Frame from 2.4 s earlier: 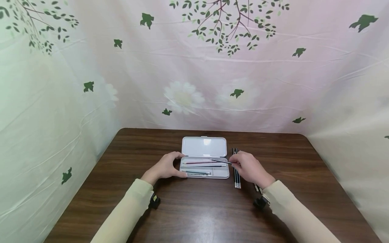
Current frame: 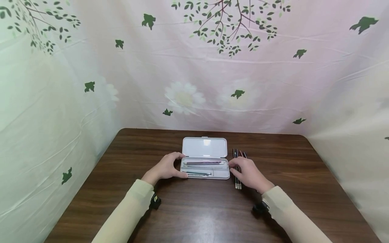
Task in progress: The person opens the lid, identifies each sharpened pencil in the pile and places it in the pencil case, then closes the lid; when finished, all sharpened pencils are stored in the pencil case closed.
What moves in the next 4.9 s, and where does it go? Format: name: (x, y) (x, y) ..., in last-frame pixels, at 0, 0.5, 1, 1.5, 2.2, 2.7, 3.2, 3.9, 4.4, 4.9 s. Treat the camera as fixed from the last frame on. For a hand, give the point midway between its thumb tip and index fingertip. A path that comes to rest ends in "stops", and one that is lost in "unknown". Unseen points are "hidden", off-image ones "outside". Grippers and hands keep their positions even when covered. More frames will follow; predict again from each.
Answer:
dark blue sharpened pencil: (237, 169) (237, 169) (237, 169) (237, 169) (237, 169) (238, 169) (238, 169) (242, 164) (234, 162) (223, 163)
right hand: (233, 169) (238, 170) (239, 168) (238, 167) (239, 166) (241, 169) (242, 170) (246, 166) (237, 164) (226, 163)

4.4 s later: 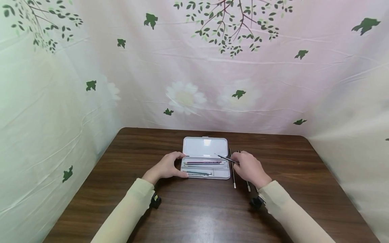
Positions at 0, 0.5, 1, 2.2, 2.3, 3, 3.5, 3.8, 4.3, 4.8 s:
dark blue sharpened pencil: (235, 162) (223, 163) (207, 164) (205, 164) (205, 164) (205, 164) (205, 164) (205, 164) hidden hidden
right hand: (238, 164) (226, 164) (214, 165) (228, 154) (228, 154) (230, 148) (230, 149) (229, 153) (230, 167) (229, 170)

